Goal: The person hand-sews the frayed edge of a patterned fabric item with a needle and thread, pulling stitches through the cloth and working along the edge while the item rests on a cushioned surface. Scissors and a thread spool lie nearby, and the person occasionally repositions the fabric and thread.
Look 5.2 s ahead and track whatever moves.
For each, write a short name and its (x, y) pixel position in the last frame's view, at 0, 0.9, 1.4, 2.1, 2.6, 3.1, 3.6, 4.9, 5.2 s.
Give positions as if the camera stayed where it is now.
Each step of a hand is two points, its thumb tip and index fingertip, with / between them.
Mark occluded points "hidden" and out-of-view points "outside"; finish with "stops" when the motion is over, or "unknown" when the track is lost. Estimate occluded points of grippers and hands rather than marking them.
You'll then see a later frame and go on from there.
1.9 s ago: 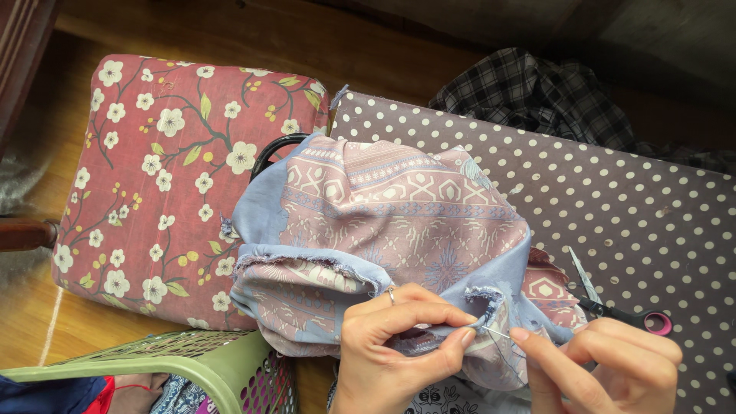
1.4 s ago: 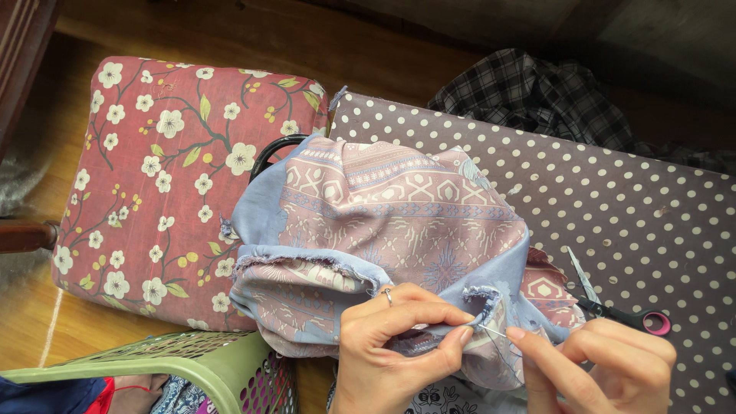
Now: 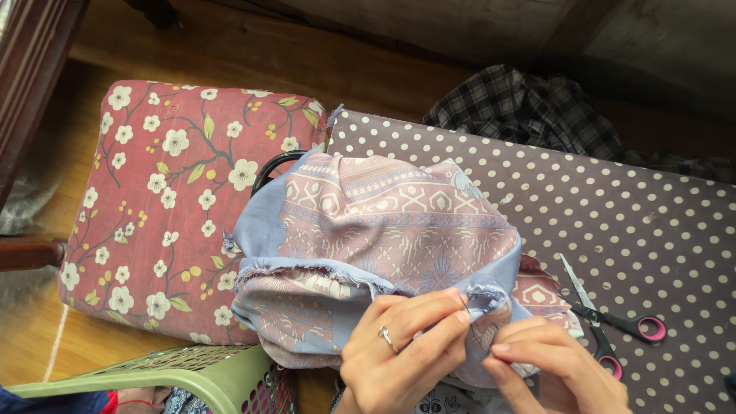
sewing needle with dark thread: (488, 334) (515, 194) (553, 162) (557, 337) (505, 317) (452, 298) (524, 159) (486, 187) (475, 335)
left hand: (467, 327)/(459, 315) (468, 360)/(470, 351) (453, 359)/(454, 351) (437, 339)/(435, 331) (433, 298)/(432, 288) (450, 349)/(453, 340) (455, 372)/(456, 359) (460, 371)/(457, 358) (456, 355)/(457, 343)
right hand: (483, 353)/(504, 337) (526, 188)/(513, 202) (565, 175)/(548, 167) (564, 386)/(580, 388) outside (486, 312)/(458, 296) (523, 159)/(543, 164) (492, 210)/(493, 188) (492, 361)/(482, 328)

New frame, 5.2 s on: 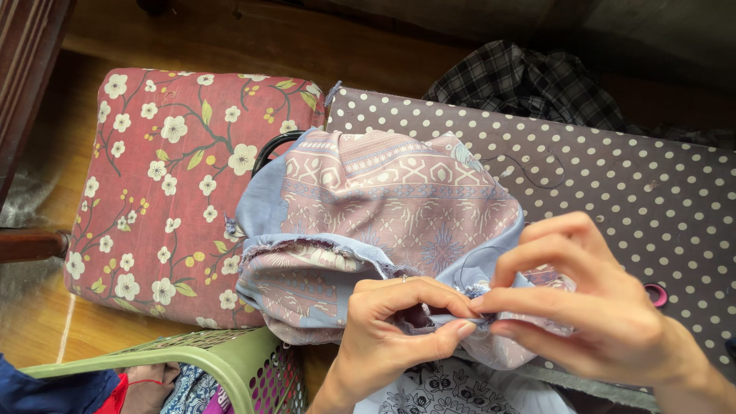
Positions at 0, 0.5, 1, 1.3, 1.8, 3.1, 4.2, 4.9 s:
pink and blue patterned fabric: (398, 239) (396, 239) (395, 240) (392, 238) (394, 240) (393, 250) (388, 252) (391, 266)
sewing needle with dark thread: (483, 305) (484, 317) (476, 308) (487, 314) (484, 308) (516, 159) (490, 353) (523, 193)
left hand: (465, 328)/(465, 315) (467, 327)/(462, 312) (464, 314)/(459, 303) (473, 319)/(464, 309) (468, 315)/(459, 308) (445, 367)/(442, 359) (450, 390)/(455, 376) (444, 347)/(446, 340)
right hand: (501, 331)/(490, 297) (492, 328)/(499, 307) (491, 356)/(486, 327) (496, 353)/(500, 321) (503, 357)/(503, 328) (533, 180)/(516, 166) (501, 343)/(496, 345) (534, 187)/(522, 191)

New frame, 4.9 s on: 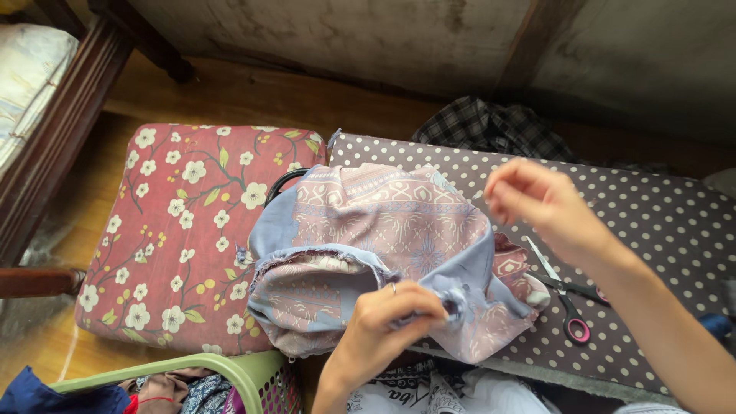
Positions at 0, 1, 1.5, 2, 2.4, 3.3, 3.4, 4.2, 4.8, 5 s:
pink and blue patterned fabric: (389, 255) (375, 236) (369, 236) (374, 230) (379, 249) (387, 253) stops
sewing needle with dark thread: (490, 198) (436, 260) (436, 266) (434, 273) (453, 287) (605, 96) (612, 97) (421, 310) (479, 215) (470, 188)
left hand: (435, 322)/(436, 313) (433, 303)/(418, 266) (408, 270)/(407, 268) (421, 286)/(394, 246) (368, 259)/(356, 248) (380, 293)/(411, 295) (383, 314)/(423, 308) (348, 331)/(400, 308) (420, 300)/(426, 294) (423, 301)/(425, 296)
right hand: (497, 192)/(489, 196) (440, 267)/(437, 265) (440, 273)/(438, 274) (443, 279)/(441, 278) (461, 293)/(463, 294) (595, 100)/(580, 103) (602, 105)/(588, 109) (433, 303)/(428, 311) (482, 219)/(469, 227) (472, 184)/(463, 188)

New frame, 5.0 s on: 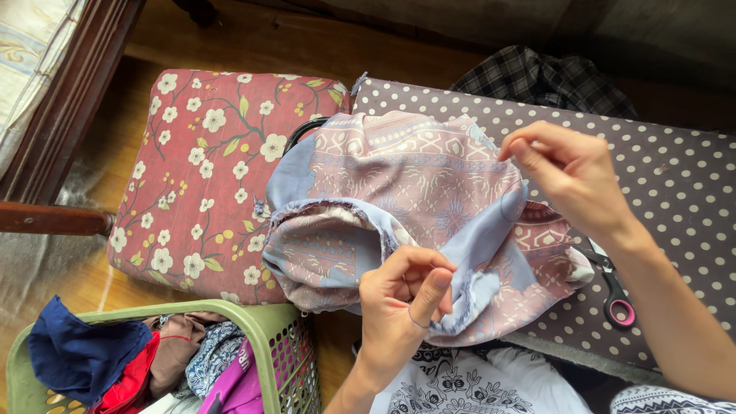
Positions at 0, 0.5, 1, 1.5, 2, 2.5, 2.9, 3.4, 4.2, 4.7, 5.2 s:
pink and blue patterned fabric: (412, 224) (408, 221) (407, 220) (410, 221) (409, 217) (414, 215) (415, 213) (416, 219) (412, 209) (413, 212) (411, 215)
sewing needle with dark thread: (509, 152) (459, 313) (483, 297) (478, 317) (472, 357) (452, 317) (442, 312) (449, 287) (480, 275) (518, 244) (531, 241)
left hand: (447, 275)/(449, 270) (431, 263)/(426, 254) (419, 278)/(412, 269) (446, 312)/(428, 277) (440, 297)/(441, 279) (438, 295)/(441, 280) (453, 305)/(447, 281) (432, 293)/(445, 275) (459, 327)/(460, 293) (470, 304)/(456, 288) (489, 342)/(471, 306)
right hand: (513, 147)/(502, 152) (476, 327)/(462, 312) (497, 304)/(482, 299) (491, 319)/(483, 313) (464, 339)/(469, 323) (465, 323)/(454, 321) (443, 328)/(432, 324) (459, 288)/(452, 289) (491, 268)/(486, 269) (528, 239)/(524, 242) (543, 231)/(538, 237)

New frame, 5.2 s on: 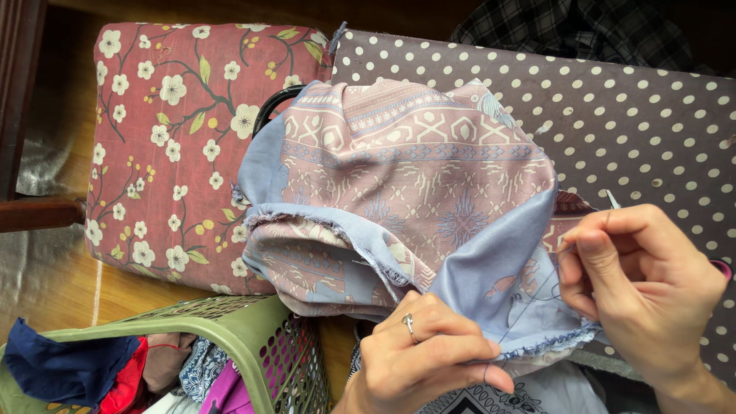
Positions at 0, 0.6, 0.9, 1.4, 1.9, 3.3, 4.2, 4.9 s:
sewing needle with dark thread: (568, 241) (526, 289) (519, 343) (503, 361) (502, 362) (500, 346) (499, 332) (487, 347)
left hand: (512, 384)/(490, 347) (493, 377)/(492, 379) (486, 384)/(491, 376) (491, 393)/(490, 382) (490, 397)/(493, 382) (494, 363)/(492, 341) (490, 338)/(491, 325) (491, 320)/(481, 304)
right hand: (586, 231)/(579, 235) (564, 302)/(526, 264) (541, 355)/(532, 322) (519, 356)/(511, 341) (525, 369)/(512, 338) (502, 341)/(508, 339) (510, 335)/(512, 331) (503, 312)/(508, 302)

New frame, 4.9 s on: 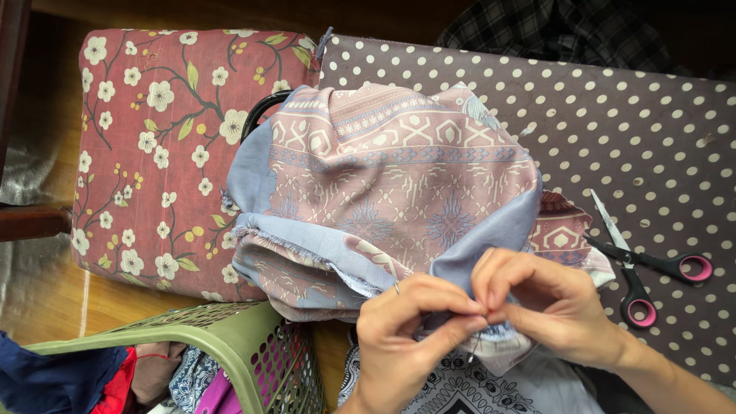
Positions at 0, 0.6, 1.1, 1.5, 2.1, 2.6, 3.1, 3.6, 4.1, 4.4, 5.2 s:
pink and blue patterned fabric: (398, 219) (386, 230) (383, 248) (369, 243) (380, 253) (389, 271) (392, 263) (397, 250) (389, 252) (385, 261) (401, 254)
sewing needle with dark thread: (474, 348) (470, 312) (556, 304) (535, 262) (546, 206) (646, 144) (602, 187) (600, 185) (597, 184) (601, 178) (572, 124)
left hand: (477, 322)/(467, 306) (455, 315)/(450, 293) (429, 304)/(421, 291) (442, 322)/(430, 311) (452, 365)/(460, 367) (483, 394)/outside (439, 348)/(440, 366) (409, 354)/(396, 350) (414, 344)/(401, 350) (429, 334)/(402, 327) outside/(511, 356)
right hand: (489, 313)/(494, 304) (474, 319)/(477, 311) (572, 311)/(561, 299) (542, 277)/(537, 269) (561, 216)/(555, 210) (656, 148)/(673, 212) (600, 185)/(615, 231) (594, 183)/(600, 220) (590, 183)/(596, 216) (592, 172)/(594, 215) (579, 122)/(594, 134)

